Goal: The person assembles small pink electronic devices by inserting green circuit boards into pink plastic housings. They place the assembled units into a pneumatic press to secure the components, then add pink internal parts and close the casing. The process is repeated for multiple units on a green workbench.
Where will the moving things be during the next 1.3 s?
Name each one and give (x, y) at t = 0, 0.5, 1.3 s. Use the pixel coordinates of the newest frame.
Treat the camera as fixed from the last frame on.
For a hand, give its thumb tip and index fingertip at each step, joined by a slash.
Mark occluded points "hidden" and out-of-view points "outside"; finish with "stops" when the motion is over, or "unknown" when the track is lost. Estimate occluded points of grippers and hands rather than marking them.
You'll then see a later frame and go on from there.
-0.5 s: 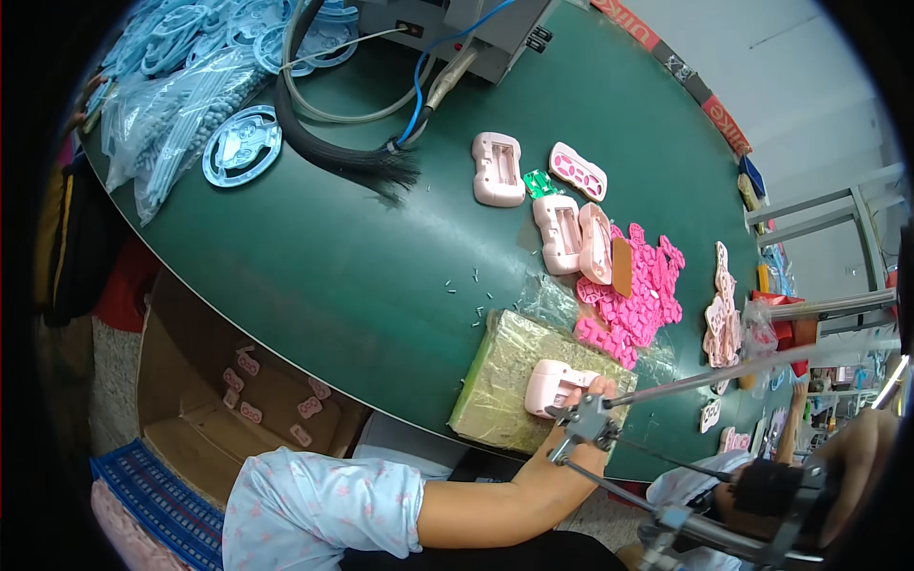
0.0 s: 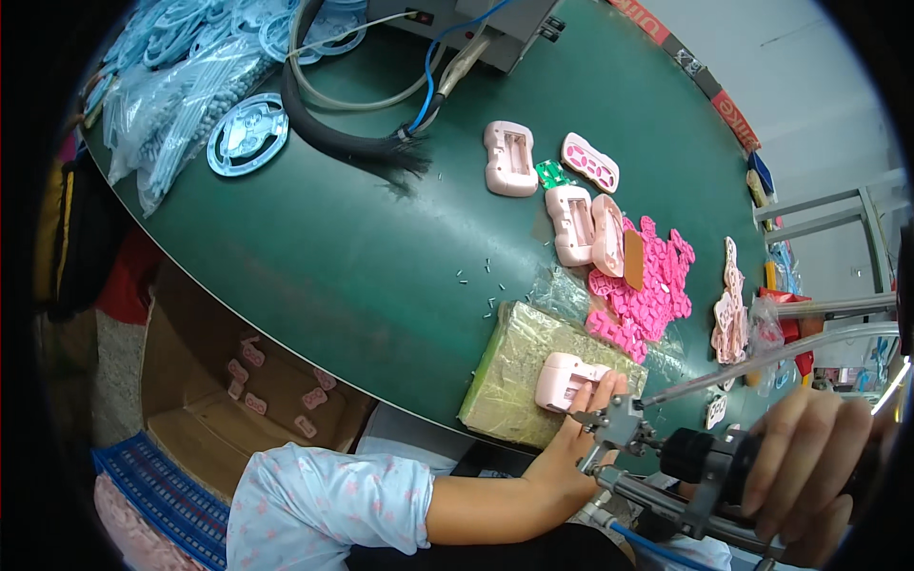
pink toy game controller: (570, 383) (610, 387) (618, 413)
black auto-feed power screwdriver: (707, 460) (853, 341) (873, 234)
left hand: (602, 451)/(622, 401) (573, 424)/(603, 376) (604, 440)/(612, 372)

